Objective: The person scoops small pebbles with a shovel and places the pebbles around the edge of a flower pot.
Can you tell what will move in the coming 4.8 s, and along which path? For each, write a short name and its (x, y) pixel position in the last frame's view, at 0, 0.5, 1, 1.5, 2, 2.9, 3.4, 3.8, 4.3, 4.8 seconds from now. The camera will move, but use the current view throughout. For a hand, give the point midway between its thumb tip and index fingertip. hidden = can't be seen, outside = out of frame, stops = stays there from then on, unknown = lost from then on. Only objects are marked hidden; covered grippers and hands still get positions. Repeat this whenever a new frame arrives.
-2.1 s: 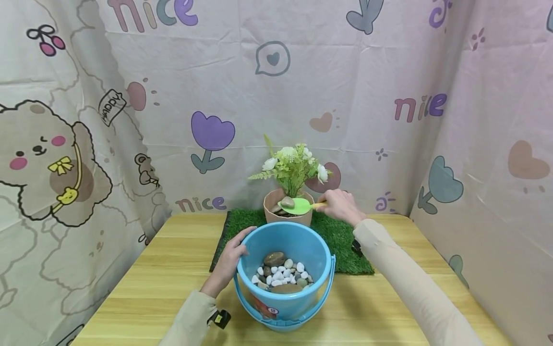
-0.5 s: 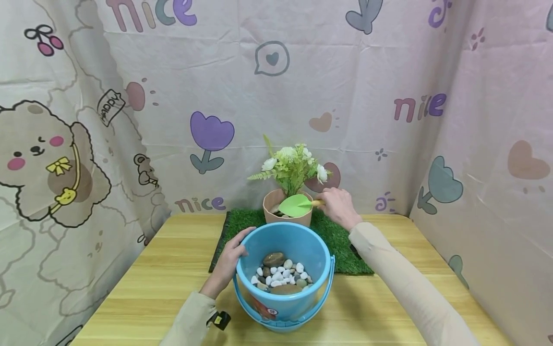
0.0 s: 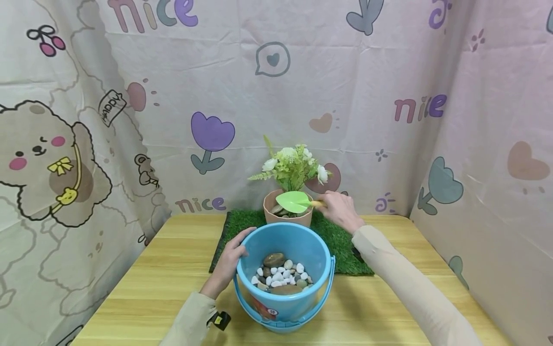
green toy shovel with yellow handle: (299, 202) (293, 209) (294, 213) (291, 228) (289, 241) (290, 265) (294, 257) (291, 251) (289, 244) (289, 243)
oval brown pebble: (274, 259) (274, 259) (274, 259) (274, 259) (274, 259) (276, 259) (281, 254) (274, 247) (268, 239) (268, 238)
right hand: (311, 207) (306, 216) (305, 222) (305, 234) (304, 247) (306, 264) (304, 260) (303, 256) (301, 248) (302, 249)

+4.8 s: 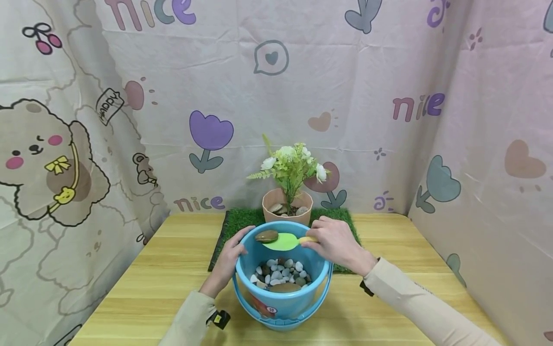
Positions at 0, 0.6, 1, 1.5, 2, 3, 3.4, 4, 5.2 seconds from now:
green toy shovel with yellow handle: (288, 241) (287, 241) (288, 240) (294, 234) (300, 220) (299, 210) (300, 209) (296, 220) (291, 284)
oval brown pebble: (267, 236) (267, 235) (268, 236) (277, 228) (286, 214) hidden hidden hidden hidden
right hand: (301, 247) (300, 246) (301, 245) (308, 240) (317, 230) (313, 221) (312, 221) (308, 230) (306, 275)

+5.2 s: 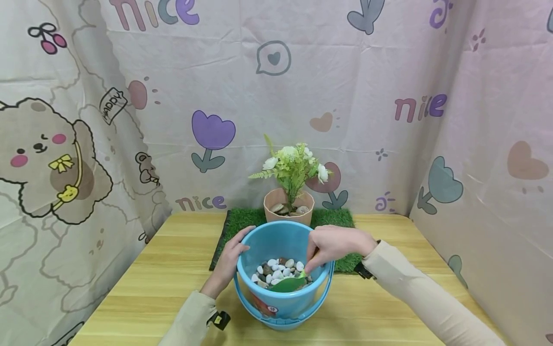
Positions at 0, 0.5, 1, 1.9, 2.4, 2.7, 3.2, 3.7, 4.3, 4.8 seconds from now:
green toy shovel with yellow handle: (292, 284) (297, 285) (297, 282) (290, 268) (290, 277) (287, 263) (288, 257) (286, 252) (286, 244) (285, 246)
oval black pebble: hidden hidden (272, 282) (272, 282) (269, 275) (270, 262) (273, 256) (265, 253) (264, 242) (262, 243)
long flat tan stone: (288, 289) (280, 287) (282, 280) (284, 265) (289, 273) stops
right hand: (308, 275) (312, 274) (311, 267) (309, 264) (306, 269) (297, 264) (298, 258) (297, 255) (299, 250) (296, 248)

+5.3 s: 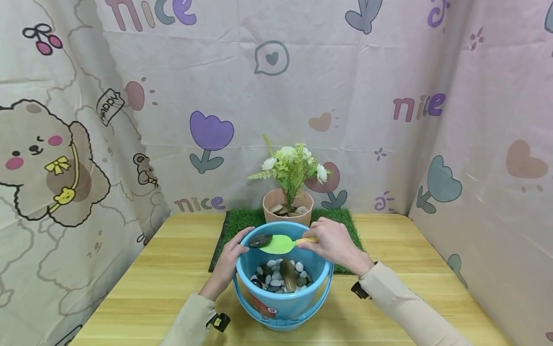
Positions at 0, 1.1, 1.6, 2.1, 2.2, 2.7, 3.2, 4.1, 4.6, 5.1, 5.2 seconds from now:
green toy shovel with yellow handle: (283, 244) (293, 239) (300, 228) (298, 218) (298, 215) (294, 210) (291, 209) (290, 206) (292, 207) (288, 215) (288, 216)
oval black pebble: (260, 240) (273, 234) (286, 223) (284, 212) (284, 210) (283, 205) (278, 208) hidden hidden hidden hidden
right hand: (295, 247) (305, 242) (312, 233) (310, 225) (308, 222) (303, 217) (297, 214) (300, 214) (297, 215) (296, 225) (296, 227)

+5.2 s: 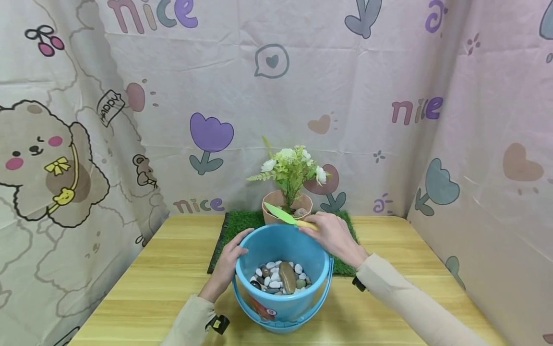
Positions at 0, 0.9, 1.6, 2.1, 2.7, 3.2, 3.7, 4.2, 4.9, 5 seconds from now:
green toy shovel with yellow handle: (287, 217) (293, 265) (297, 278) (293, 283) (298, 269) (294, 255) (296, 263) (300, 276) (296, 261) (297, 260)
long flat tan stone: (287, 277) (287, 277) (287, 277) (287, 268) (291, 260) (289, 264) (292, 271) (291, 268) (286, 257) (285, 256)
right hand: (296, 228) (307, 267) (308, 271) (303, 274) (303, 265) (308, 263) (307, 267) (310, 270) (307, 265) (307, 263)

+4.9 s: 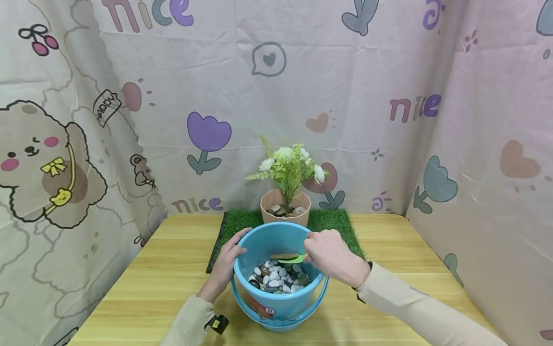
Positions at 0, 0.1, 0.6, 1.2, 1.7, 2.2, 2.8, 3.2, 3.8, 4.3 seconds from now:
green toy shovel with yellow handle: (295, 259) (295, 258) (290, 253) (287, 249) (287, 249) (286, 248) (285, 246) (286, 243) (291, 242) (296, 237)
long flat tan stone: (284, 256) (284, 255) (275, 251) (268, 246) (268, 245) (267, 244) (266, 241) (266, 236) (269, 235) (275, 230)
right hand: (306, 263) (305, 262) (302, 257) (297, 251) (296, 250) (296, 250) (296, 249) (298, 248) (304, 248) (311, 242)

